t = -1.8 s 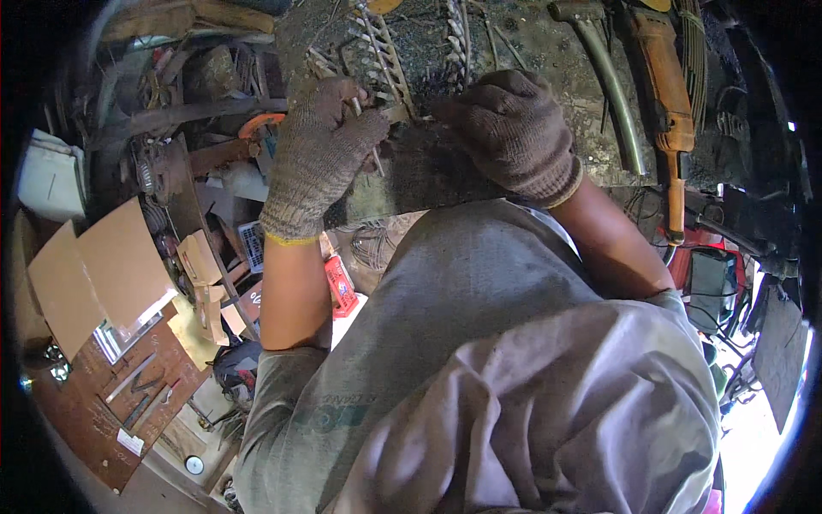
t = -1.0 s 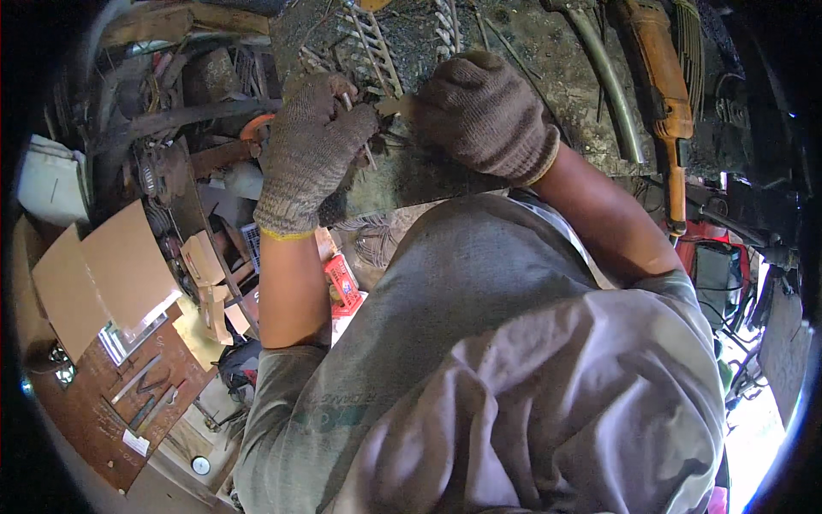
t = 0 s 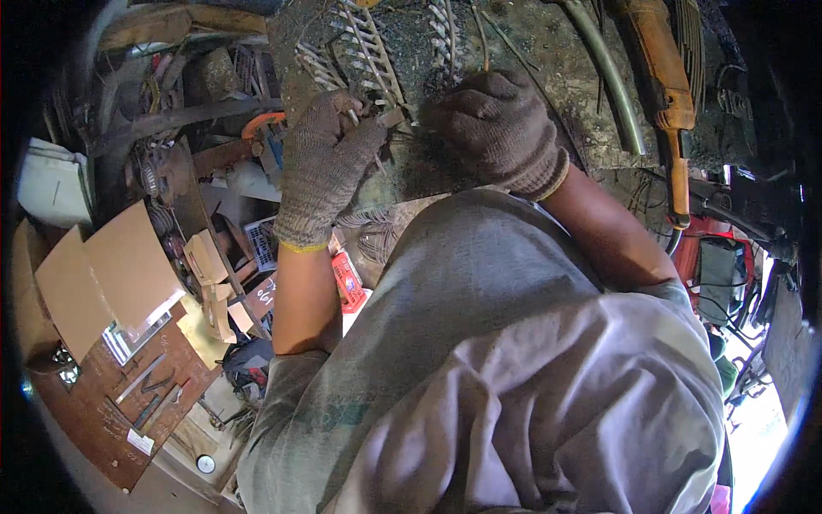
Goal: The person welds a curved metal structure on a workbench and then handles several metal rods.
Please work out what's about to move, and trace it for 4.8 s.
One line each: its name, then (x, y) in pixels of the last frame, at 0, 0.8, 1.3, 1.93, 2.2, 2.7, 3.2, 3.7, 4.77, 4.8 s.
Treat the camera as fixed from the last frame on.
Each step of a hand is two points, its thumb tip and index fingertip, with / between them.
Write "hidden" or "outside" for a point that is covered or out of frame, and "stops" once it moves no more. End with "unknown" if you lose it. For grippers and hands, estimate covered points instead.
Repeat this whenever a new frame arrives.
white chalk piece: (415, 123) (442, 129) (457, 133) (455, 124) (444, 126) (435, 125) (429, 124) (469, 139) (308, 23) (308, 17)
short thin metal rod: (367, 141) (368, 141) (369, 134) (376, 122) (378, 120) (378, 121) (378, 122) (354, 178) stops
small flat metal strip: (390, 117) (391, 115) (403, 129) (409, 118) (411, 117) (412, 119) (410, 119) hidden (369, 169) (369, 169)
left hand: (380, 123)/(363, 113) (375, 128)/(359, 110) (394, 141)/(377, 127) (405, 129)/(380, 117) (403, 127)/(383, 117) (401, 127)/(385, 115) (402, 129)/(384, 116) (363, 165)/(356, 140) (302, 33)/(293, 24) (301, 25)/(293, 14)
right hand: (451, 138)/(425, 116) (445, 132)/(422, 111) (462, 141)/(464, 124) (452, 136)/(463, 122) (445, 137)/(456, 127) (434, 138)/(447, 121) (427, 137)/(438, 124) (464, 155)/(476, 138) (465, 155)/(456, 120) (464, 155)/(455, 121)

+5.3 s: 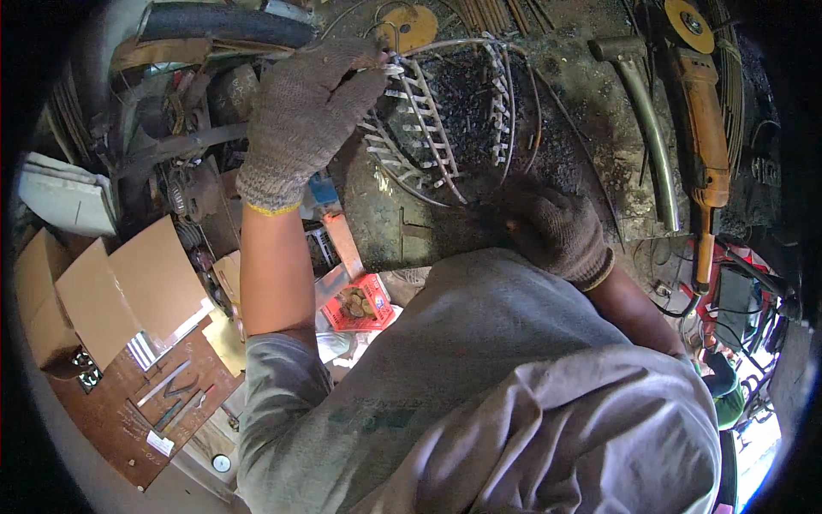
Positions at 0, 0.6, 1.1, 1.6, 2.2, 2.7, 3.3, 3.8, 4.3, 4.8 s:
white chalk piece: (392, 69) (400, 71) hidden hidden hidden hidden (389, 89) (408, 90) (406, 91) (401, 97)
left hand: (377, 78)/(372, 54) (382, 79)/(384, 53) (376, 80)/(380, 56) (381, 77)/(387, 52) (374, 80)/(375, 57) (381, 80)/(386, 52) (373, 97)/(373, 67) (391, 99)/(393, 73) (387, 99)/(388, 76) (381, 104)/(387, 79)

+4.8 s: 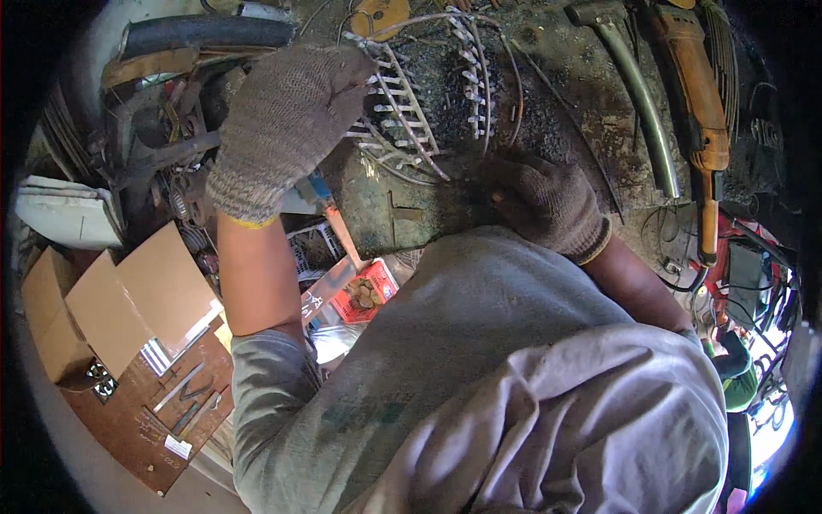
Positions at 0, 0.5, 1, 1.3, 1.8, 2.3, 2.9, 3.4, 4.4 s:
white chalk piece: (372, 80) (326, 85) (480, 170) (459, 84) (398, 84) (402, 74) (398, 87) hidden hidden
left hand: (353, 88)/(357, 64) (320, 103)/(321, 83) (474, 186)/(461, 168) (354, 140)/(339, 129) (360, 129)/(345, 107) (355, 121)/(350, 113) (354, 122)/(350, 106) (352, 127)/(349, 106) (362, 122)/(335, 107)
right hand: (502, 198)/(493, 170) (499, 197)/(492, 164) (479, 189)/(470, 155) (467, 95)/(457, 78) (408, 86)/(403, 67) (415, 76)/(409, 59) (411, 84)/(403, 68) (432, 79)/(421, 64) (439, 108)/(416, 93)

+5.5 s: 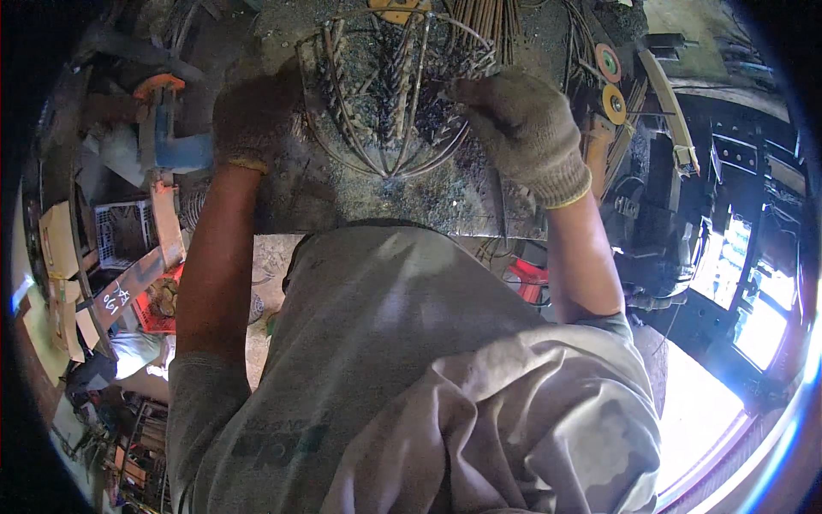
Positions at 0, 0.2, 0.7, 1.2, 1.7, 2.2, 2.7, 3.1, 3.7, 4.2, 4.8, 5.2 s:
white chalk piece: (444, 95) (430, 102) (418, 103) (435, 105) (452, 109) (419, 125) (421, 124) (424, 125) (423, 137) (422, 147) (423, 147) (432, 142)
left hand: (287, 86)/(279, 73) (283, 78)/(279, 65) (286, 81)/(281, 65) (273, 85)/(287, 53) (287, 77)/(282, 45) (292, 84)/(273, 48) (285, 90)/(284, 66) (287, 87)/(283, 64) (290, 87)/(271, 65) (289, 88)/(279, 67) (286, 95)/(278, 74) (289, 86)/(269, 66)
right hand: (465, 110)/(458, 91) (452, 118)/(444, 98) (448, 124)/(439, 104) (448, 125)/(436, 104) (470, 120)/(465, 109) (438, 142)/(429, 122) (444, 145)/(436, 127) (447, 144)/(438, 127) (435, 145)/(427, 125) (441, 158)/(438, 149) (440, 153)/(440, 154) (440, 153)/(438, 148)

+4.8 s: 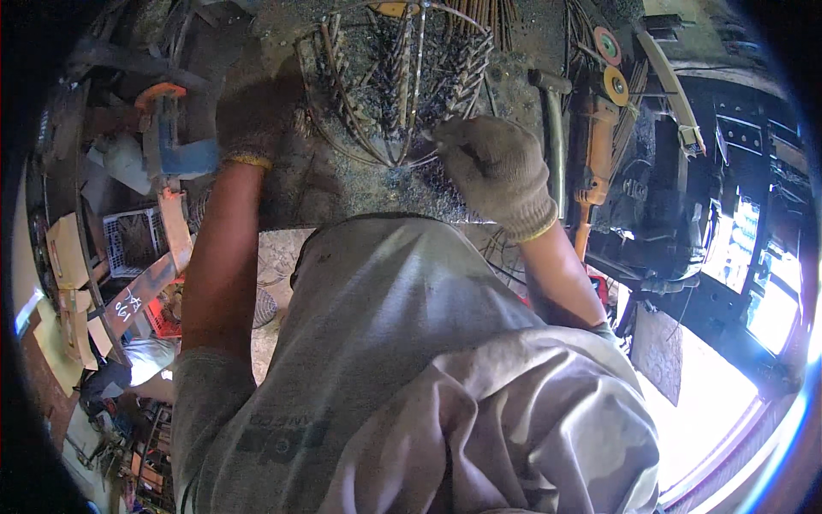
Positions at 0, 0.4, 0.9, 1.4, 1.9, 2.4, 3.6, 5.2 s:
white chalk piece: (428, 135) (436, 129) (435, 138) (406, 145) (408, 146) (412, 149) (476, 151) (513, 141)
left hand: (288, 94)/(279, 73) (290, 84)/(269, 66) (289, 82)/(262, 59) (293, 65)/(261, 39) (296, 66)/(263, 41) (287, 77)/(255, 50) (297, 64)/(260, 42) (254, 60)/(239, 54)
right hand: (444, 139)/(444, 141) (445, 140)/(442, 135) (452, 147)/(445, 140) (428, 154)/(423, 144) (432, 156)/(425, 146) (434, 153)/(428, 148) (489, 161)/(489, 153) (519, 149)/(523, 140)

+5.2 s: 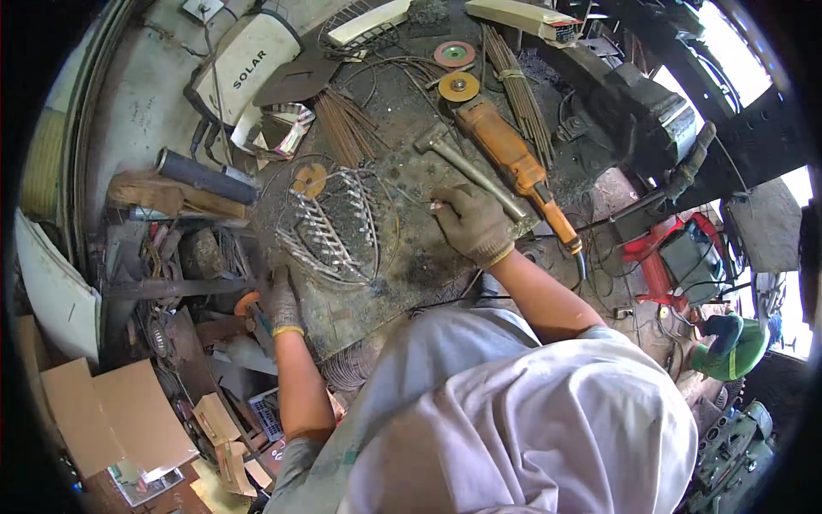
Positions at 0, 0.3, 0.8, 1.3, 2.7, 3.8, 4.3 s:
long curved metal rod: (396, 59) (396, 59) (396, 59) (396, 59) (301, 60) (316, 190) (309, 184)
right hand: (439, 208)/(441, 198) (457, 191)/(455, 177) (448, 193)/(452, 194) (378, 103)/(385, 98) (359, 30)/(356, 29) (398, 172)/(397, 157) (386, 173)/(389, 162)

